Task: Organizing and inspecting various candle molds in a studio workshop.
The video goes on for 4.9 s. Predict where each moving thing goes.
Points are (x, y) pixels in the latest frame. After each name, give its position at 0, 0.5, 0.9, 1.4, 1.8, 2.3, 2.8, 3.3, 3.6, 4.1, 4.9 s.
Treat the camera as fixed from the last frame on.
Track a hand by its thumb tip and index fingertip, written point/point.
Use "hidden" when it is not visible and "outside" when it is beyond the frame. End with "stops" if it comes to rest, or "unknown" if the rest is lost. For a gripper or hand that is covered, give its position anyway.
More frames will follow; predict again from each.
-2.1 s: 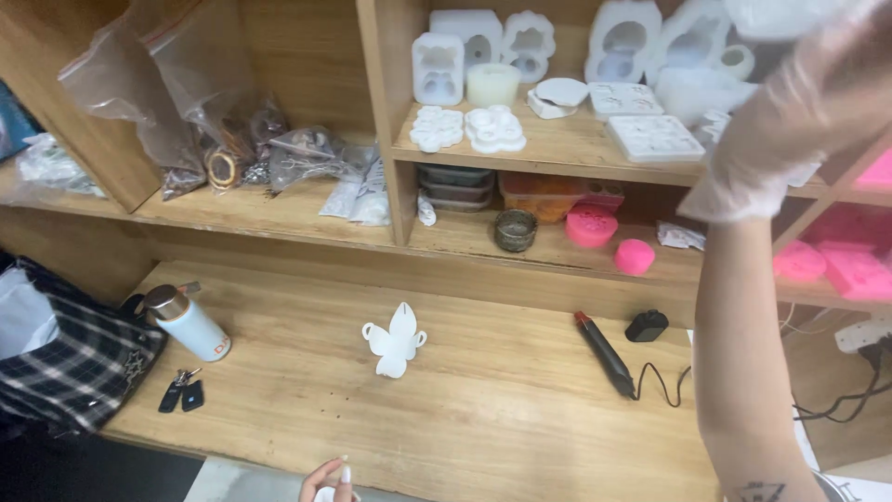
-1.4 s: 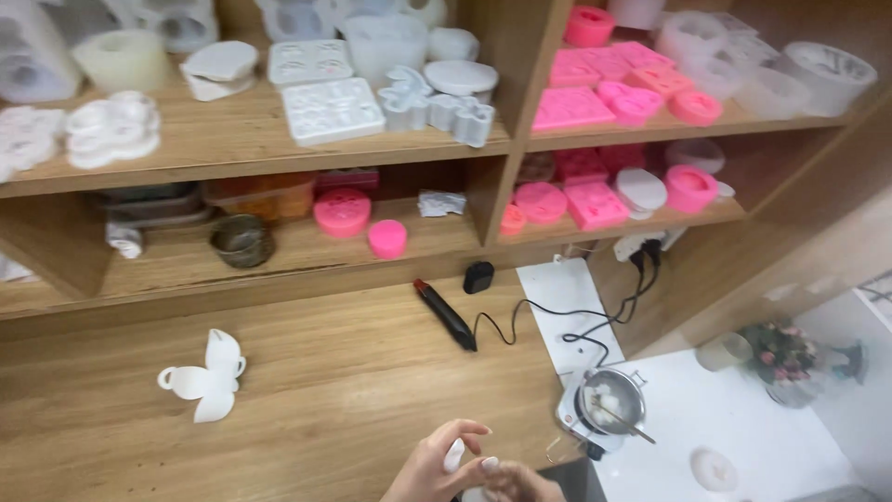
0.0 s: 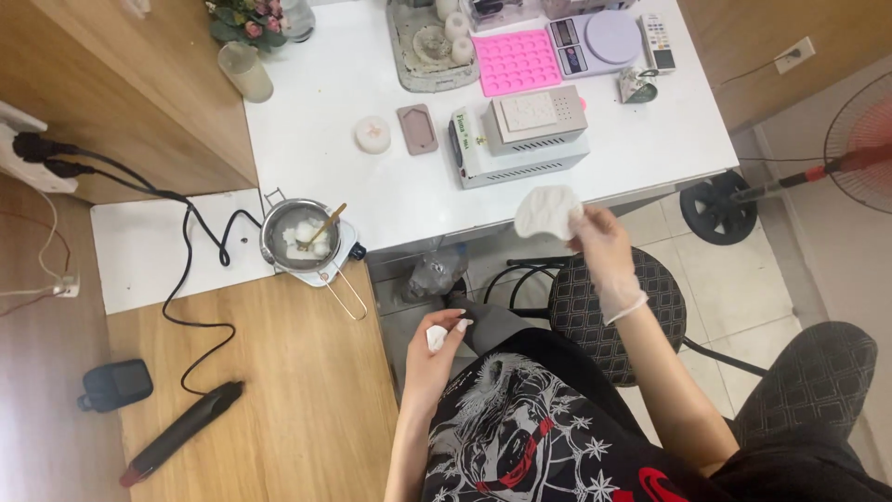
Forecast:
flat white silicone mold: (548, 212) (586, 74) (570, 91) (569, 97) (566, 81) hidden hidden hidden hidden hidden hidden
crumpled white tissue: (436, 337) (438, 198) hidden hidden hidden (452, 192) (377, 408) (372, 423) (354, 383) (348, 345) (337, 444)
left hand: (459, 327)/(458, 313) (464, 188)/(456, 183) (529, 120)/(515, 82) (525, 123)/(518, 87) (521, 117)/(500, 86) (466, 182)/(454, 180) (380, 381)/(375, 390) (371, 397)/(371, 405) (348, 356)/(353, 367) (337, 322)/(341, 333) (317, 427)/(321, 426)
right hand: (570, 217)/(568, 215) (611, 82)/(610, 84) (582, 104)/(582, 113) (578, 105)/(587, 126) (572, 62)/(584, 78) (407, 99)/(411, 100) (336, 408)/(341, 387) (348, 406)/(342, 395) (333, 344)/(322, 343) (320, 306)/(314, 309) outside

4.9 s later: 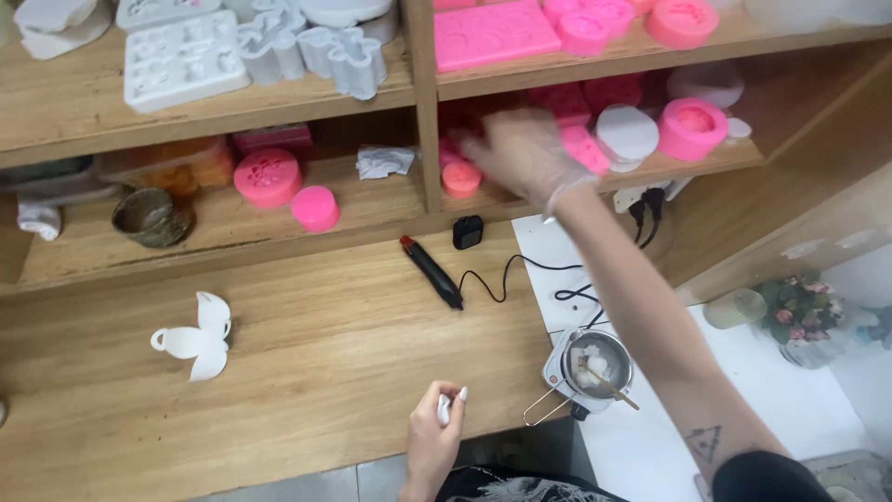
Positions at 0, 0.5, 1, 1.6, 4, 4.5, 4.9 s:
crumpled white tissue: (443, 409) (453, 404) (507, 404) (442, 407) hidden hidden hidden
left hand: (461, 392)/(458, 394) (471, 392)/(466, 390) (526, 393)/(519, 386) (453, 392)/(450, 388) unknown
right hand: (457, 137)/(492, 150) (567, 167)/(572, 147) (618, 86)/(631, 61) (550, 77)/(564, 20) outside outside (860, 37)/outside

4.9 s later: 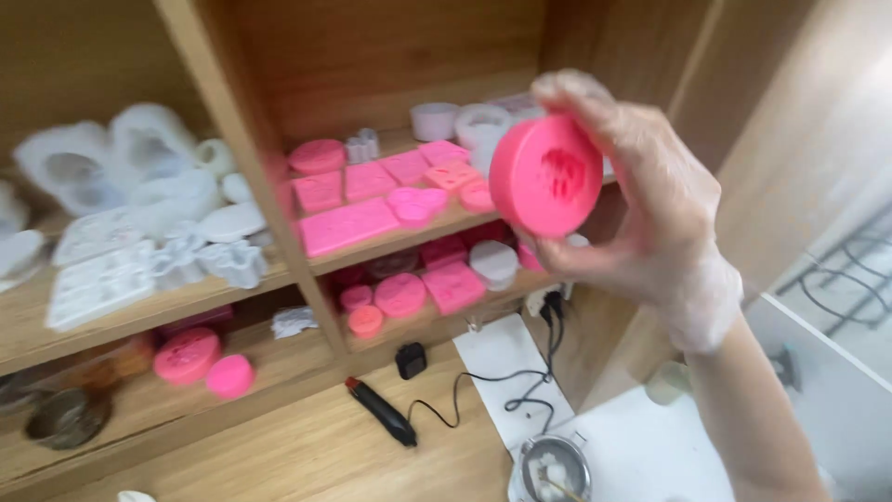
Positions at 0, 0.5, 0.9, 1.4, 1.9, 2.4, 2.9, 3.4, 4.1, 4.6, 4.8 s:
large round coral-pink mold: (546, 176) outside outside outside outside outside outside outside outside outside outside
right hand: (529, 218)/(580, 91) outside/(792, 447) outside outside outside outside outside outside outside outside outside

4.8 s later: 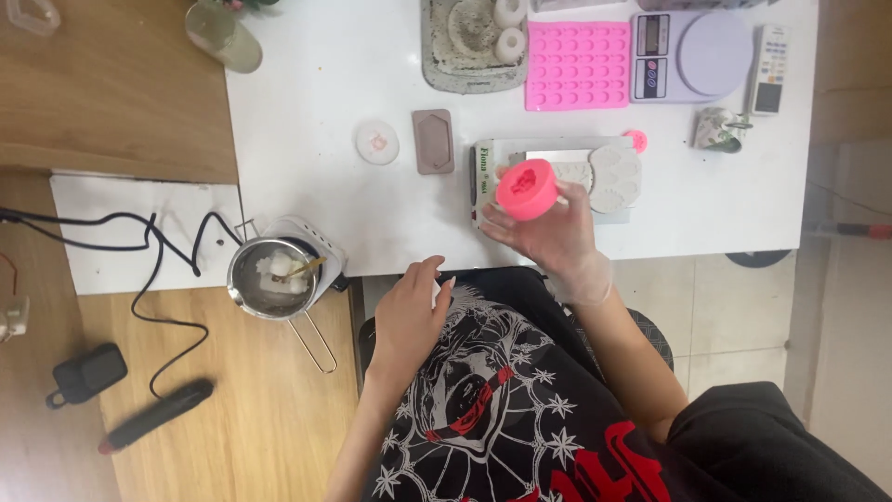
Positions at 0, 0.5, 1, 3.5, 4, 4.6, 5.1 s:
large round coral-pink mold: (527, 188) (443, 156) (428, 122) hidden hidden hidden hidden
crumpled white tissue: (435, 293) (394, 303) (390, 308) hidden hidden (352, 487) outside
left hand: (447, 281)/(436, 260) (406, 290)/(389, 270) (398, 298)/(381, 281) unknown
right hand: (552, 180)/(501, 171) (462, 135)/(426, 147) (437, 138)/(423, 100) unknown

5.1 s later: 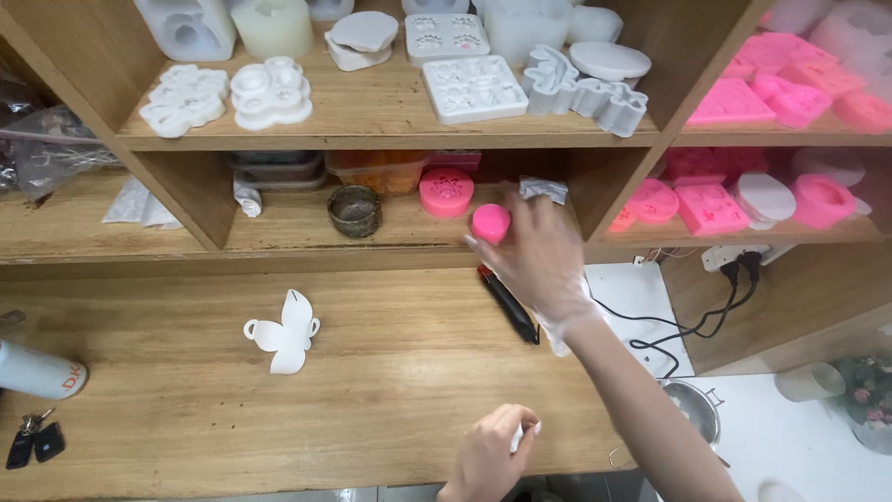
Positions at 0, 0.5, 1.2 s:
small round bright pink mold: (489, 223) (601, 285) (802, 382)
crumpled white tissue: (517, 438) (535, 458) (647, 486)
left hand: (529, 427)/(526, 424) (553, 451)/(548, 446) (665, 487)/(664, 478)
right hand: (474, 246)/(507, 193) (639, 257)/(574, 255) (865, 377)/(782, 332)

